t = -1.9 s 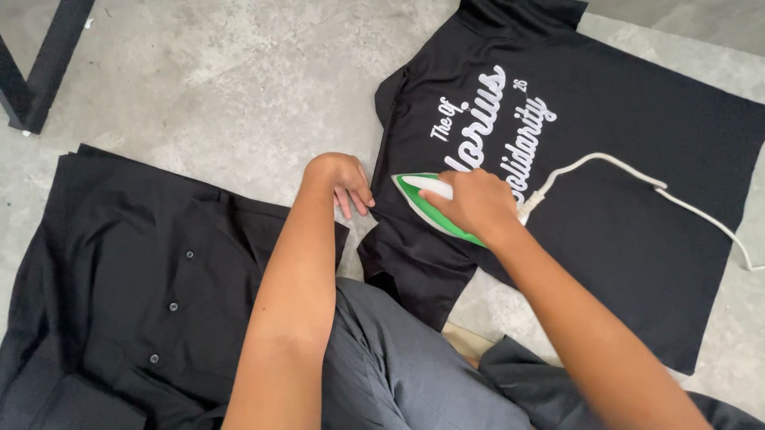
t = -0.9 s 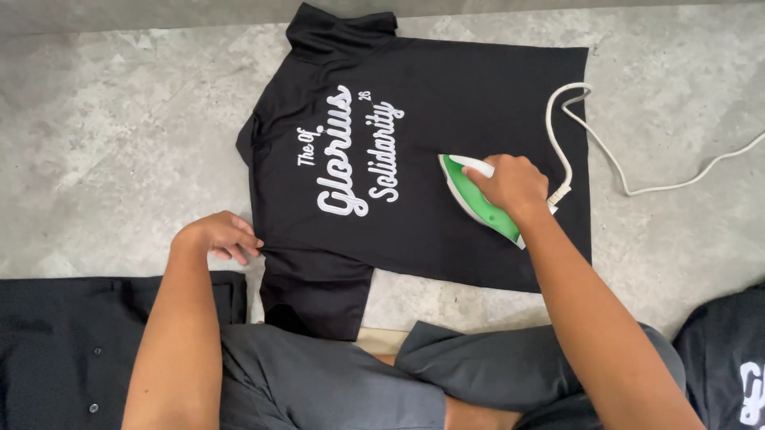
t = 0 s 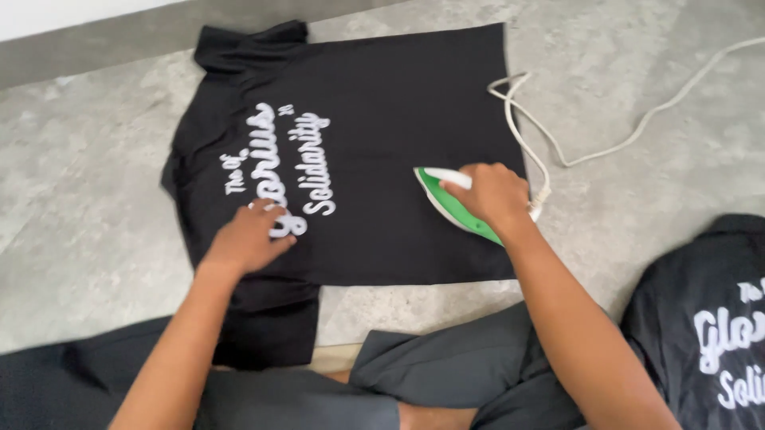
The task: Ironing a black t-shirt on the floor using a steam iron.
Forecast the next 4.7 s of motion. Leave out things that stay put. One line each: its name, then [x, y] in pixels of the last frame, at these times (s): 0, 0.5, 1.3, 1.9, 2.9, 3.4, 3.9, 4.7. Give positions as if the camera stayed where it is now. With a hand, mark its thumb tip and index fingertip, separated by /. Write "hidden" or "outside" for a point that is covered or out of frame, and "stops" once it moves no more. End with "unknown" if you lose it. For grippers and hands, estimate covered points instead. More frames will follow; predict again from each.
green and white steam iron: [469, 205] [501, 191] [587, 164] stops
black shirt with white lettering: [353, 164] [353, 164] [353, 164] [353, 164] [373, 123] [365, 107] [360, 106] [368, 131]
left hand: [291, 241]/[284, 217] [322, 252]/[303, 226] [326, 253]/[307, 224] [325, 236]/[304, 219] [297, 156]/[265, 126] [280, 163]/[248, 132] [246, 170]/[231, 162] [265, 284]/[256, 283]
right hand: [445, 185]/[460, 182] [488, 171]/[507, 166] [660, 156]/[633, 159] [762, 127]/outside [442, 117]/[452, 85] [351, 156]/[359, 120] [341, 194]/[345, 161] [352, 294]/[361, 293]

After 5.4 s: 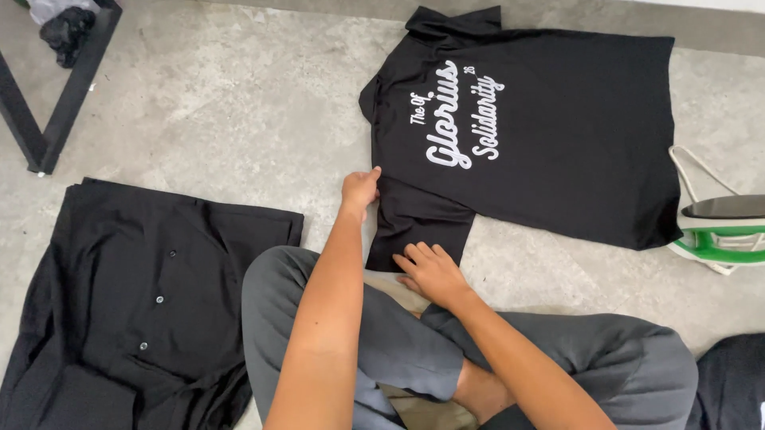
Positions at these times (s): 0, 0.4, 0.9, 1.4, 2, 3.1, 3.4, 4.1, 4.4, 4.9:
black shirt with white lettering: [526, 129] [522, 125] [521, 121] [521, 122] [524, 125] [522, 130] [524, 132] [527, 124] [530, 120] [531, 113]
left hand: [379, 171]/[375, 180] [381, 165]/[376, 164] [386, 164]/[374, 166] [392, 240]/[375, 244] [372, 242]/[365, 243] [386, 178]/[375, 177] [379, 177]/[366, 155] [406, 180]/[406, 162] [414, 172]/[411, 152] [420, 172]/[416, 148]
right hand: [401, 277]/[400, 260] [409, 269]/[414, 269] [431, 226]/[431, 233] [435, 225]/[438, 202] [439, 219]/[440, 205] [382, 280]/[383, 272] [387, 278]/[384, 271] [489, 190]/[493, 177] [508, 183]/[516, 164] [512, 174]/[520, 153]

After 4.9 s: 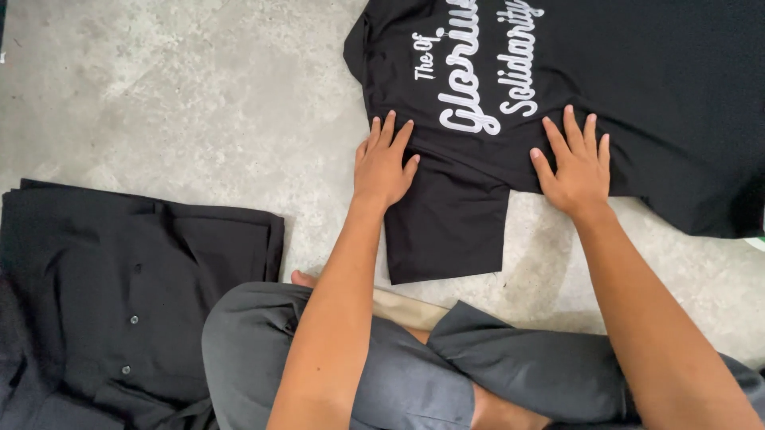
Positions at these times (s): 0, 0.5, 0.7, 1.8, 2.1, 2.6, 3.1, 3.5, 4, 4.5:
black shirt with white lettering: [565, 69] [565, 81] [557, 94] [573, 111] [562, 110] [566, 99] [569, 90] [575, 93] stops
left hand: [415, 157]/[409, 124] [412, 181]/[413, 138] [414, 234]/[420, 182] [395, 293]/[391, 257] [397, 276]/[394, 239] [403, 296]/[401, 277] [414, 241]/[406, 231] [412, 208]/[406, 183] [486, 288]/[493, 259] [507, 309]/[503, 283]
right hand: [534, 154]/[546, 122] [466, 262]/[468, 210] [463, 293]/[471, 246] [468, 294]/[474, 260] [470, 306]/[470, 261] [465, 286]/[466, 269] [505, 240]/[509, 226] [505, 222]/[499, 208] [515, 217]/[499, 195] [505, 212]/[500, 192]

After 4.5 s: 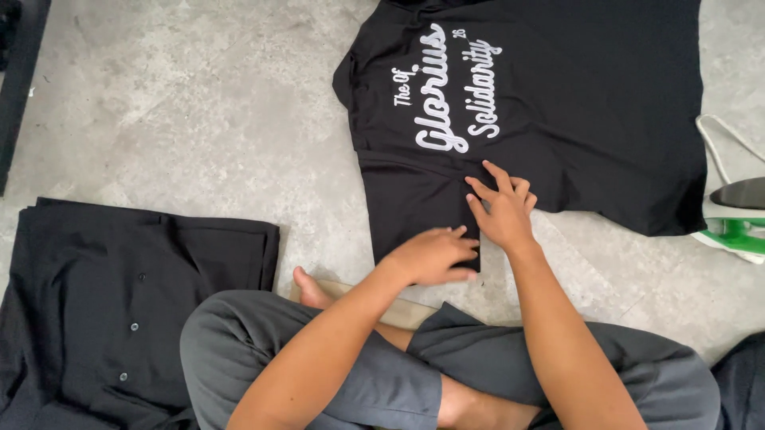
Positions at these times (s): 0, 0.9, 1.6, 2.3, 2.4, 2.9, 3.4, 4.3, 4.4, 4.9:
green and white steam iron: [736, 217] [736, 217] [736, 217] [736, 217] [736, 217] [736, 217] [736, 217] outside outside outside
left hand: [474, 277]/[472, 258] [422, 210]/[403, 165] [380, 230]/[370, 157] [378, 231]/[361, 157] [379, 232]/[362, 157] [383, 228]/[364, 157] [371, 227]/[354, 160] [373, 231]/[355, 168] [373, 231]/[355, 168] [382, 231]/[366, 165]
right hand: [472, 197]/[468, 182] [466, 204]/[469, 184] [478, 205]/[475, 180] [481, 212]/[478, 179] [480, 211]/[478, 178] [483, 210]/[480, 181] [732, 194]/[726, 198] outside outside outside

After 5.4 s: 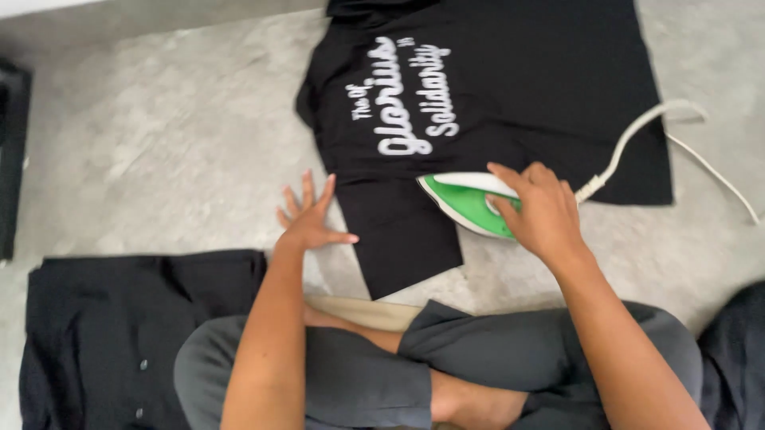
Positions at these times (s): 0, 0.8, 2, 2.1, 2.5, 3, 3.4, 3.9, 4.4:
green and white steam iron: [484, 203] [415, 228] [388, 212] [389, 212] [393, 226] [396, 226] [395, 234] [400, 246] [402, 251]
left hand: [355, 243]/[331, 178] [350, 224]/[323, 183] [307, 188]/[315, 182] [307, 188]/[315, 182] [305, 187]/[313, 182] [304, 189]/[310, 185] [304, 190]/[310, 185] [312, 194]/[312, 185] [322, 206]/[316, 185]
right hand: [496, 205]/[492, 174] [387, 226]/[388, 209] [353, 201]/[359, 188] [351, 204]/[357, 191] [355, 224]/[359, 210] [360, 225]/[364, 210] [362, 237]/[363, 218] [371, 254]/[370, 239] [376, 260]/[372, 244]

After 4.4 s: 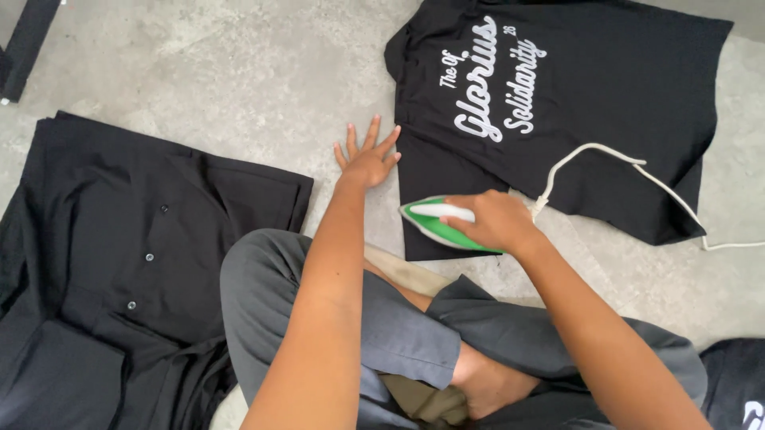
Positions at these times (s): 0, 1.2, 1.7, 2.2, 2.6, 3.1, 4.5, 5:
green and white steam iron: [455, 223] [469, 241] [468, 238] [462, 229] [461, 238] [461, 246] [469, 208] [456, 183]
right hand: [450, 221]/[445, 205] [472, 247]/[462, 232] [465, 246]/[456, 233] [456, 228]/[454, 215] [452, 238]/[452, 225] [450, 230]/[460, 224] [461, 181]/[481, 190] [444, 151]/[461, 157]

